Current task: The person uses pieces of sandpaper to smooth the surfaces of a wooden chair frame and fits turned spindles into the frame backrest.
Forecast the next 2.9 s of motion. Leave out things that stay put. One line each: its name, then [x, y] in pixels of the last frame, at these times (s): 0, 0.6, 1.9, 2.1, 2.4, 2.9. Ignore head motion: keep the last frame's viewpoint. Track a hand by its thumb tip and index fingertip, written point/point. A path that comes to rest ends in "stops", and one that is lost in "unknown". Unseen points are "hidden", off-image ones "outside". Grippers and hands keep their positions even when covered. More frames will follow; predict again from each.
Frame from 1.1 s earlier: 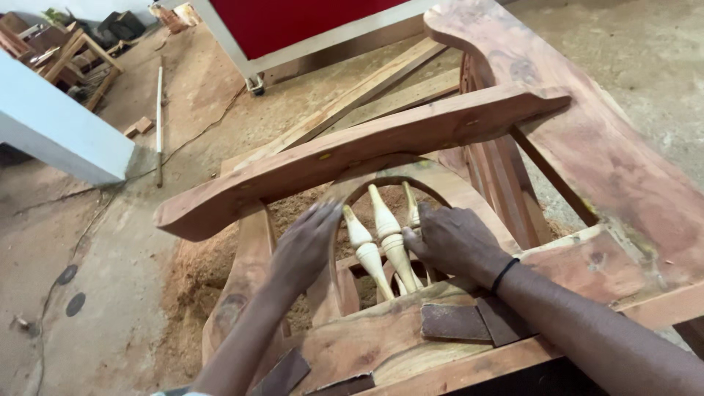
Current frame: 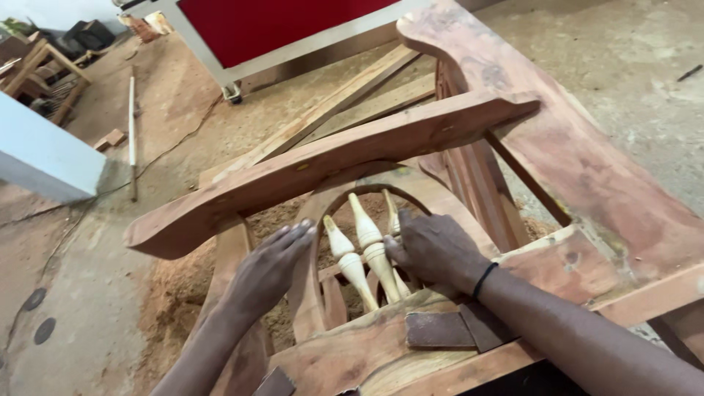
small piece of sandpaper: [306, 234] [303, 224] [291, 225] [307, 201] [288, 231] [302, 208]
left hand: [290, 251]/[314, 225] [299, 242]/[307, 220] [292, 226]/[299, 228] [312, 200]/[315, 195] [292, 232]/[295, 227] [307, 209]/[307, 199]

